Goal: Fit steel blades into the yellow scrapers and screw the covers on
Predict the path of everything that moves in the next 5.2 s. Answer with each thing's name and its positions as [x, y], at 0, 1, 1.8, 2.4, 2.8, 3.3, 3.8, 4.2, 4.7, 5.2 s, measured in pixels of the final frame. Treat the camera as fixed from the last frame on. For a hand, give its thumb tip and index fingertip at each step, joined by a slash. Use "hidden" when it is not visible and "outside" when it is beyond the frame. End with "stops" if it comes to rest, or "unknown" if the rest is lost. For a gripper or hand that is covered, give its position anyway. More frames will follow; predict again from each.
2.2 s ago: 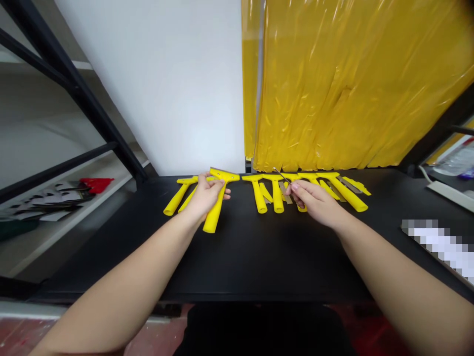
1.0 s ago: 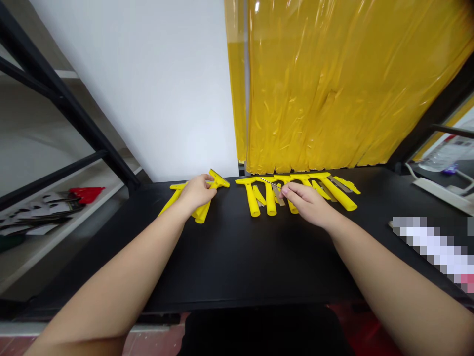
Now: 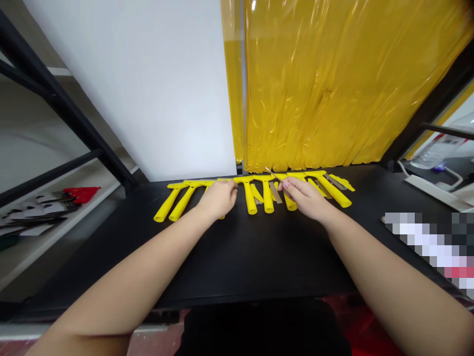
yellow scraper: [222, 198] [226, 186] stops
yellow scraper: [249, 195] [238, 192] [229, 196] [226, 196] [227, 196] [227, 198] [227, 197] [228, 199] stops
small screwdriver: [280, 181] [285, 188] [301, 230] stops
yellow cover plate: [257, 193] [257, 193] [257, 193] [254, 192] [250, 203] [250, 216] [256, 219] [261, 222] [260, 222] [256, 219]
left hand: [236, 190]/[237, 189] [241, 193]/[244, 191] [229, 205]/[235, 198] [227, 203]/[232, 197] [228, 204]/[232, 197] [229, 205]/[233, 198] [228, 205]/[233, 199] [229, 206]/[235, 199] stops
right hand: [282, 183]/[279, 192] [282, 191]/[282, 196] [293, 229]/[300, 224] [259, 197]/[253, 195] [257, 210]/[246, 207] [262, 220]/[249, 224] [252, 208]/[242, 212] [262, 214]/[253, 219] [259, 230]/[257, 224] [260, 222]/[257, 222]

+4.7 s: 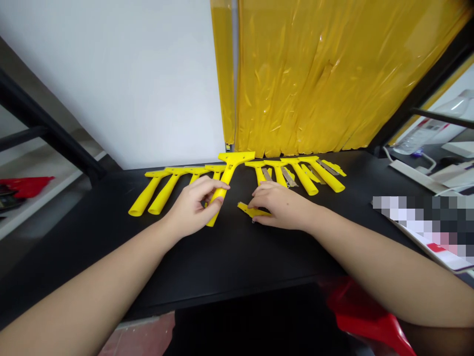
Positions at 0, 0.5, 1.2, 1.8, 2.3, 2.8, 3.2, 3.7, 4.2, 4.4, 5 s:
yellow cover plate: [253, 212] [249, 209] [248, 205] [247, 244] [253, 244] stops
steel blade: [249, 213] [249, 213] [249, 213] [249, 213] [249, 212] [249, 213] [247, 218] [248, 217] [254, 200] [255, 195] [270, 173]
right hand: [254, 220]/[250, 213] [254, 211]/[250, 211] [256, 203]/[253, 206] [253, 244]/[254, 243] [262, 221]/[262, 221] [266, 218]/[261, 217] [269, 219]/[263, 219] [266, 219]/[260, 216] [263, 207]/[262, 205] [262, 203]/[264, 201] [273, 177]/[273, 172]

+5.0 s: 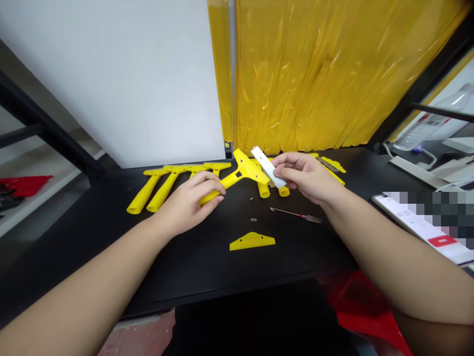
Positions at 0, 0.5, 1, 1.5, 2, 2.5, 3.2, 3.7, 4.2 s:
yellow scraper: [225, 184] [226, 197] [227, 203] [228, 210] [228, 214] [224, 219] [214, 210] [215, 210] [217, 213]
yellow cover plate: [252, 241] [252, 241] [252, 241] [252, 241] [252, 241] [252, 241] [252, 241] [249, 254] [256, 188]
steel blade: [268, 167] [267, 171] [261, 181] [265, 186] [263, 192] [256, 196] [242, 187] [242, 186] [246, 192]
left hand: [219, 198]/[223, 193] [226, 200]/[233, 187] [231, 207]/[240, 193] [236, 210]/[242, 198] [237, 217]/[247, 199] [235, 221]/[252, 196] [226, 210]/[237, 185] [226, 210]/[235, 185] [228, 215]/[242, 190]
right hand: [271, 173]/[271, 168] [268, 175]/[272, 175] [260, 187]/[265, 184] [257, 196]/[267, 189] [252, 196]/[269, 195] [248, 205]/[261, 201] [262, 229]/[263, 227] [259, 256]/[253, 255] [257, 197]/[260, 189]

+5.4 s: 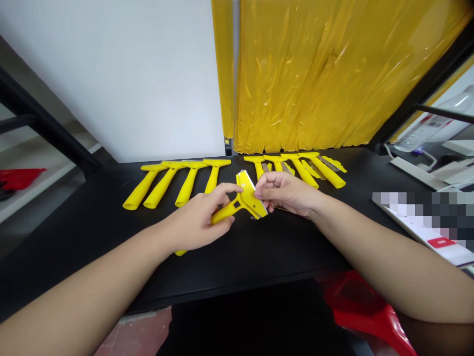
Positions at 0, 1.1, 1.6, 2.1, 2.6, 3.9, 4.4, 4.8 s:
yellow scraper: [220, 215] [225, 213] [228, 210] [220, 200] [219, 202] [231, 220] [225, 208] [225, 206]
yellow cover plate: [251, 196] [253, 199] [253, 200] [241, 193] [241, 194] [256, 221] [247, 202] [245, 201]
steel blade: [249, 181] [261, 198] [260, 199] [247, 191] [247, 193] [264, 223] [253, 201] [251, 200]
small metal nut: [255, 217] [255, 217] [255, 217] [255, 217] [255, 217] [254, 203] hidden hidden
small metal nut: [252, 218] [252, 218] [252, 218] [252, 218] hidden hidden hidden [260, 206]
left hand: [230, 217]/[242, 194] [230, 216]/[247, 208] [230, 216]/[250, 208] [218, 206]/[237, 198] [217, 205]/[237, 198] [230, 226]/[252, 223] [222, 212]/[241, 208] [222, 211]/[240, 206]
right hand: [253, 199]/[258, 194] [251, 206]/[255, 199] [248, 206]/[256, 201] [255, 197]/[255, 201] [258, 216]/[258, 221] [250, 206]/[255, 193] [261, 211]/[259, 212] [262, 207]/[261, 210]

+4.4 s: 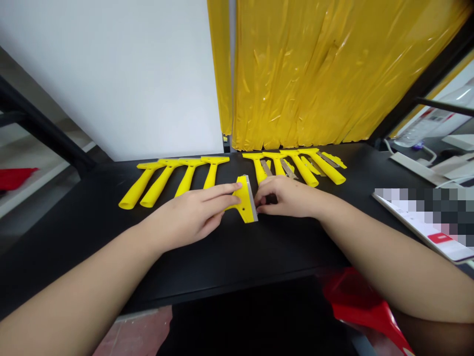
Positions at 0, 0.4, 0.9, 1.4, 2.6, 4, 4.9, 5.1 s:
yellow scraper: [224, 206] [223, 204] [223, 201] [224, 202] [202, 212] [206, 215] stops
yellow cover plate: [245, 200] [244, 198] [243, 192] [245, 193] [235, 170] [242, 178] [239, 180] [239, 181]
steel blade: [252, 199] [250, 197] [248, 185] [250, 185] [239, 165] [247, 170] [244, 172] [243, 173]
small metal nut: hidden [259, 203] [246, 203] [248, 201] hidden hidden hidden hidden
small screw: hidden hidden hidden hidden [269, 205] [253, 189] stops
left hand: [220, 210]/[240, 205] [220, 210]/[238, 204] [220, 206]/[242, 196] [222, 208]/[244, 195] [227, 194]/[222, 174] [229, 197]/[230, 180] [231, 202]/[229, 182] [231, 201]/[226, 185]
right hand: [260, 209]/[258, 210] [261, 204]/[260, 207] [242, 209]/[248, 202] [243, 204]/[253, 183] [276, 203]/[274, 208] [252, 194]/[259, 182] [249, 195]/[251, 188] [248, 196]/[250, 188]

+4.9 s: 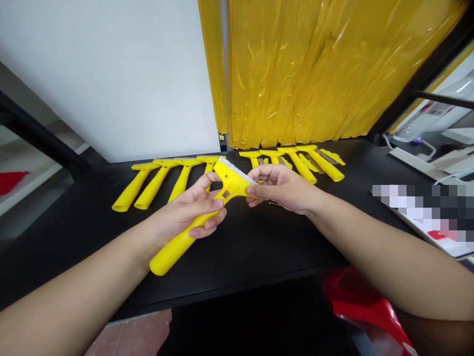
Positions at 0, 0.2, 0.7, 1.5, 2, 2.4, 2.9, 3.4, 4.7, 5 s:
small screwdriver: hidden hidden [300, 210] [265, 185] [264, 185] [264, 181] [260, 177] stops
yellow cover plate: [234, 180] [233, 181] [226, 177] [220, 171] [221, 172] [219, 170] [216, 167] stops
steel blade: [238, 172] [238, 173] [229, 170] [222, 164] [224, 164] [221, 162] [218, 159] stops
small screw: [247, 190] [246, 190] [237, 183] [230, 178] [232, 179] [228, 175] [225, 173] stops
left hand: [225, 203]/[224, 183] [226, 202]/[221, 186] [223, 195]/[214, 180] [224, 192]/[207, 179] [225, 194]/[209, 181] [226, 194]/[207, 181] [223, 193]/[202, 180] stops
right hand: [244, 196]/[247, 188] [243, 196]/[246, 188] [301, 211]/[301, 206] [262, 187]/[266, 192] [261, 187]/[265, 190] [265, 188]/[267, 183] [260, 182]/[263, 180] [260, 181]/[264, 178] [259, 178]/[265, 180] [259, 171]/[271, 187]

